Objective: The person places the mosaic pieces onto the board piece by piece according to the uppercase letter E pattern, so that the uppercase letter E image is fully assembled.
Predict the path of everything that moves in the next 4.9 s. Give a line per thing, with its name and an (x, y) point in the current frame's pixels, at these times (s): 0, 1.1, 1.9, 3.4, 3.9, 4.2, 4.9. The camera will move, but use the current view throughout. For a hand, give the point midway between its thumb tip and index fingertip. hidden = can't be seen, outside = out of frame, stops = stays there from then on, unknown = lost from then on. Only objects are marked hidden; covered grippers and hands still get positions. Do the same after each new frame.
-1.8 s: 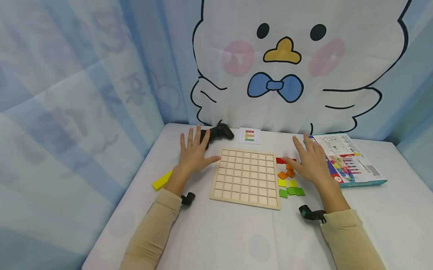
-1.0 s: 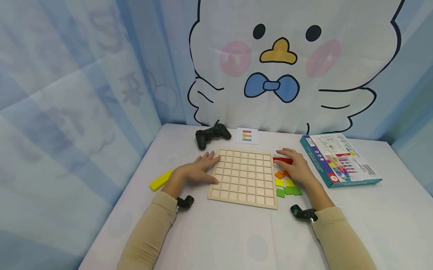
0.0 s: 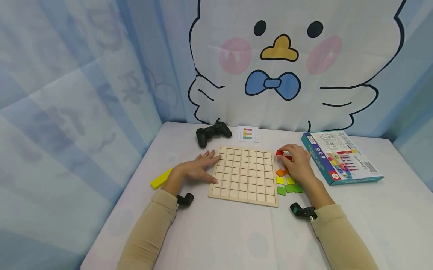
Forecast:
red square tile: (279, 153) (256, 150) (240, 154) stops
right hand: (279, 153) (256, 150) (240, 154) (246, 153) (267, 145) (277, 143) (284, 152)

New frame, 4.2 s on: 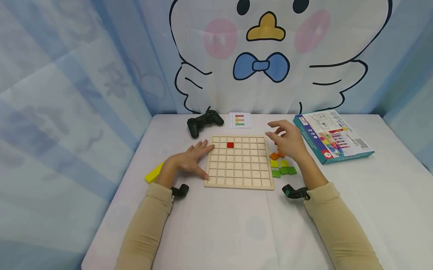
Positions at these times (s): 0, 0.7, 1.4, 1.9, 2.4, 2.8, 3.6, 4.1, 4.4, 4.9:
red square tile: (278, 142) (278, 141) (278, 141) (277, 140) (276, 134) (263, 129) (243, 131) (240, 133) (240, 137) (238, 144)
right hand: (268, 128) (276, 137) (275, 140) (275, 139) (275, 131) (265, 128) (244, 131) (241, 133) (241, 136) (239, 143)

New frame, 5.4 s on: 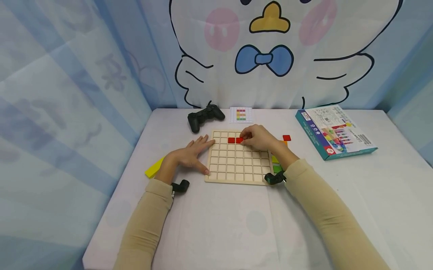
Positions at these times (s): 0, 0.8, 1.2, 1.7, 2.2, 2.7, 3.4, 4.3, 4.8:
red square tile: (287, 138) (287, 138) (287, 138) (287, 138) (287, 138) (287, 138) (286, 136) (285, 137) (280, 131)
right hand: (241, 140) (243, 139) (248, 135) (262, 129) (277, 128) (284, 130) (286, 136) (285, 134) (281, 127)

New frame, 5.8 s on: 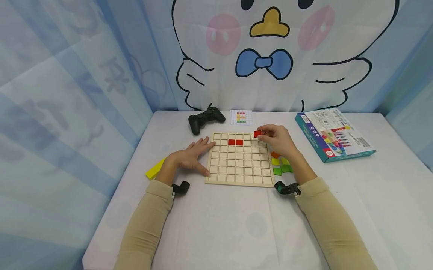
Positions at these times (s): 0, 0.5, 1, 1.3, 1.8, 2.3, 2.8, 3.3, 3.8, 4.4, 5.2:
red square tile: (258, 133) (249, 138) (248, 139) (247, 140) stops
right hand: (259, 133) (250, 138) (247, 139) (247, 140) (248, 142) (249, 139) (257, 135) (267, 138) (273, 143) (274, 155) (274, 161)

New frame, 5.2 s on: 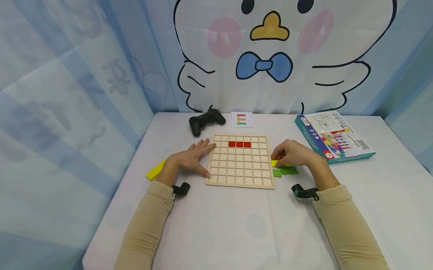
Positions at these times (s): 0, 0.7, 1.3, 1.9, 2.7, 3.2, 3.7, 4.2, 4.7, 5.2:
yellow square tile: (275, 163) (275, 162) (273, 154) (261, 147) (239, 144) (233, 145) (233, 148) stops
right hand: (274, 162) (275, 161) (272, 151) (261, 145) (241, 144) (235, 146) (234, 149) (234, 150) (234, 151) (240, 142)

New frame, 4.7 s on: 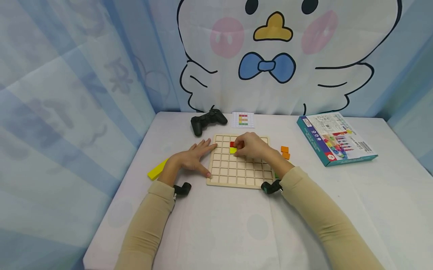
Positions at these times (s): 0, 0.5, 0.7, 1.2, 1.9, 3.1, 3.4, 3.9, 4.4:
orange square tile: hidden hidden hidden hidden (277, 157) (277, 156) (277, 156) (276, 154) (268, 144)
right hand: (235, 151) (242, 143) (247, 143) (258, 143) (275, 147) (276, 156) (276, 157) (275, 153) (268, 143)

